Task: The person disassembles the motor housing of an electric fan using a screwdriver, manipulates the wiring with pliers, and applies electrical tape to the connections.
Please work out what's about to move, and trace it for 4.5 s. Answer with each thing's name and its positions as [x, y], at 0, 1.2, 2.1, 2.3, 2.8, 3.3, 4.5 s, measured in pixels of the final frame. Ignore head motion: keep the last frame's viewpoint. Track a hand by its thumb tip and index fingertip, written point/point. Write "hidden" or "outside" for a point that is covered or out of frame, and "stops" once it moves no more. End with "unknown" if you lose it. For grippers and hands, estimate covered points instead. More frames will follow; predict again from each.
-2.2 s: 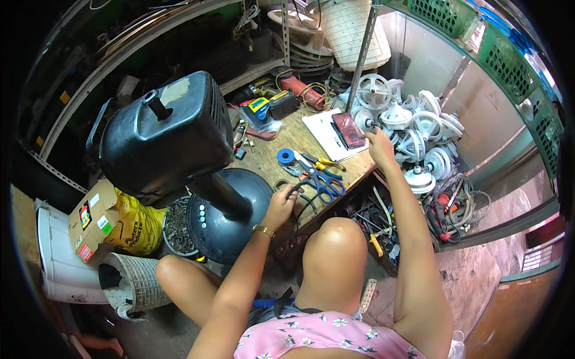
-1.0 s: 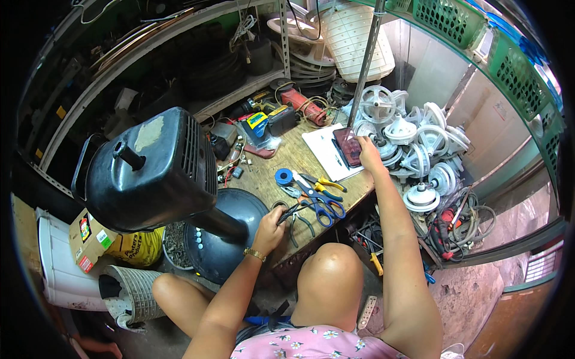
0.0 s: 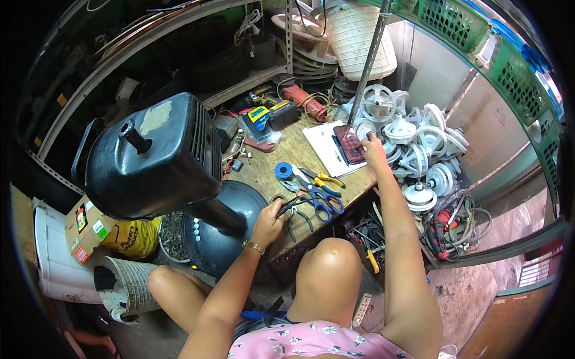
right hand: [366, 151]/[359, 145] [379, 141]/[372, 139] [361, 144]/[356, 147] [358, 147]/[354, 148] [369, 145]/[364, 146] [360, 150]/[357, 148] [359, 150]/[356, 147]

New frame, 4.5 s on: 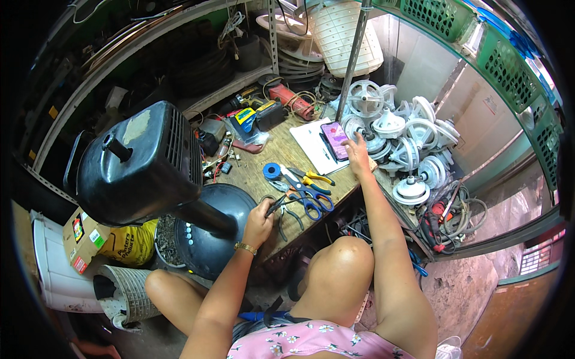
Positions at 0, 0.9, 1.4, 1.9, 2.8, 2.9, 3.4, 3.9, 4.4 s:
black fan power cord: [273, 206] [274, 207] [274, 208] [275, 207] [268, 205] [272, 205] [267, 193] [259, 189] [276, 197]
left hand: [271, 213]/[273, 204] [273, 214]/[275, 205] [272, 214]/[274, 206] [273, 213]/[275, 205] [267, 210]/[270, 204] [267, 210]/[270, 204] [268, 197]/[272, 194] [263, 190]/[267, 181] [285, 201]/[274, 183]
right hand: [347, 146]/[344, 143] [345, 136]/[343, 133] [327, 129]/[327, 127] [350, 129]/[346, 126] [341, 132]/[339, 128] [334, 136]/[333, 133] [331, 195]/[327, 192] [267, 208]/[272, 208] [335, 223]/[335, 217]

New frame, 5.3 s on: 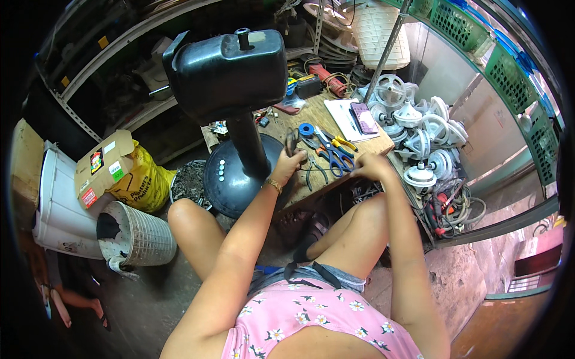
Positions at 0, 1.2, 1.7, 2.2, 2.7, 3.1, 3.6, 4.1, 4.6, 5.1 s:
black fan power cord: [292, 145] [305, 167] [307, 157] [298, 154] [293, 157] [294, 156] [297, 154] [288, 149] [296, 145] [293, 151]
left hand: [308, 152]/[304, 145] [309, 171]/[304, 160] [302, 160]/[296, 150] [291, 163]/[287, 156] [286, 149]/[290, 153] [289, 146]/[291, 149] [291, 143]/[293, 145] [284, 146]/[282, 148] [291, 146]/[290, 145] [293, 153]/[289, 146]
right hand: [351, 177]/[357, 172] [306, 151]/[311, 142] [318, 189]/[311, 182] [303, 159]/[308, 160] [305, 184]/[301, 177] [305, 181]/[301, 171] [294, 168]/[299, 168] [288, 163]/[293, 160] [302, 154]/[303, 143] [303, 159]/[307, 142]

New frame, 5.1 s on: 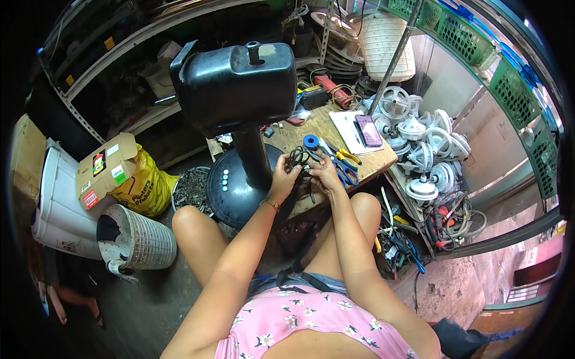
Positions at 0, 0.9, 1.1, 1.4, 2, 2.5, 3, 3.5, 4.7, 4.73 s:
black electric fan without blades: [245, 131] [245, 131] [245, 131] [245, 131] [251, 123] [491, 228] outside outside outside outside
black fan power cord: [301, 162] [300, 165] [306, 163] [306, 166] [372, 225] [443, 293] hidden hidden hidden hidden
left hand: [300, 165]/[297, 157] [297, 161]/[297, 156] [306, 165]/[310, 160] [310, 173]/[309, 164] [298, 179]/[297, 170] [391, 304]/[423, 302] [335, 130]/[345, 124] [327, 105]/[332, 96] [328, 161]/[335, 154] [336, 167]/[343, 160]
right hand: [310, 170]/[315, 153] [308, 177]/[308, 166] [314, 164]/[316, 155] [311, 164]/[310, 153] [234, 135]/[251, 96] [543, 215]/[547, 188] outside outside outside [379, 352]/[382, 358]

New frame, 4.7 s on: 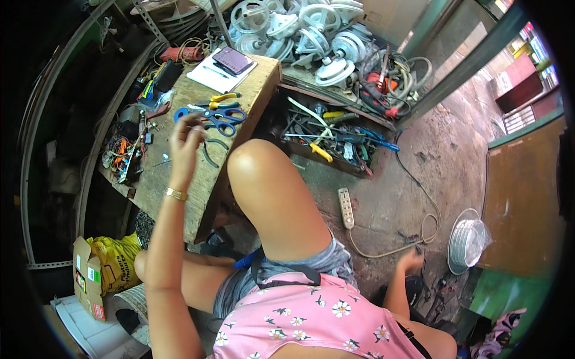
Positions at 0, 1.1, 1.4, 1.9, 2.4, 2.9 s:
dark toolbox full of hand tools: [327, 136] [343, 149] [371, 169] [360, 178] stops
left hand: [201, 126]/[204, 114] [297, 150]/[285, 140] [322, 166]/[318, 158] [270, 212]/[267, 210] [126, 288]/[125, 273] [195, 262]/[187, 267]
right hand: [414, 250]/[421, 253] [395, 185]/[396, 182] [417, 200]/[421, 197] [369, 115]/[369, 110] [176, 162]/[164, 162] [175, 202]/[168, 197]

